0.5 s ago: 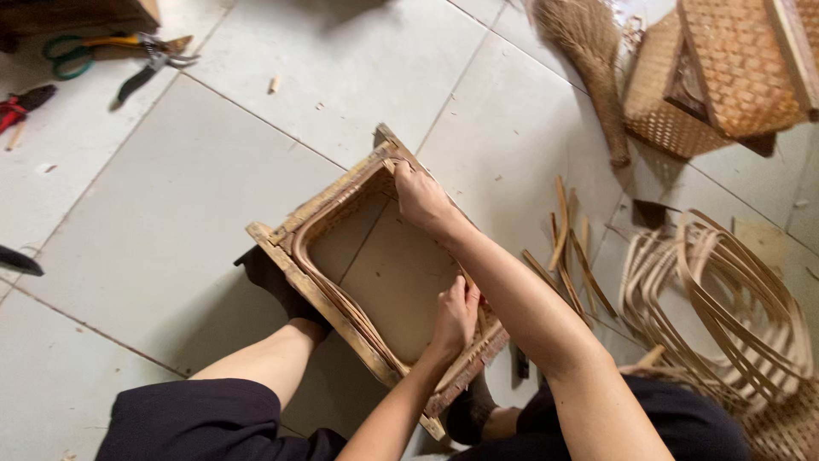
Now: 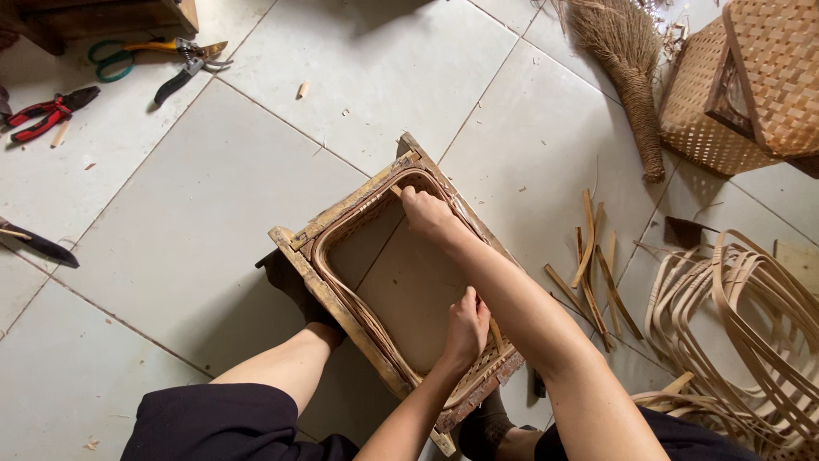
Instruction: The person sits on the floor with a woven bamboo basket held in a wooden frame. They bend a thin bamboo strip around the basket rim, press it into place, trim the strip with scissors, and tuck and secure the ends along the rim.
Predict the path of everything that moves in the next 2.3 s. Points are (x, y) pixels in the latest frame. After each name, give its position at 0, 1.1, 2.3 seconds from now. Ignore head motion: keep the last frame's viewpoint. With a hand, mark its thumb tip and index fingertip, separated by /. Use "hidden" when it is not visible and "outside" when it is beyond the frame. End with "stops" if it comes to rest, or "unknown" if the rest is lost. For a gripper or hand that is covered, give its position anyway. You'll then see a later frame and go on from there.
curved bamboo brace strip: (399, 193) (461, 266) (461, 266)
short bamboo strip: hidden (595, 262) (383, 206)
left hand: (484, 297)/(478, 302) (460, 384)/(457, 373) (466, 338)/(473, 341)
right hand: (405, 217)/(409, 200) (593, 257)/(593, 253) (383, 227)/(396, 224)

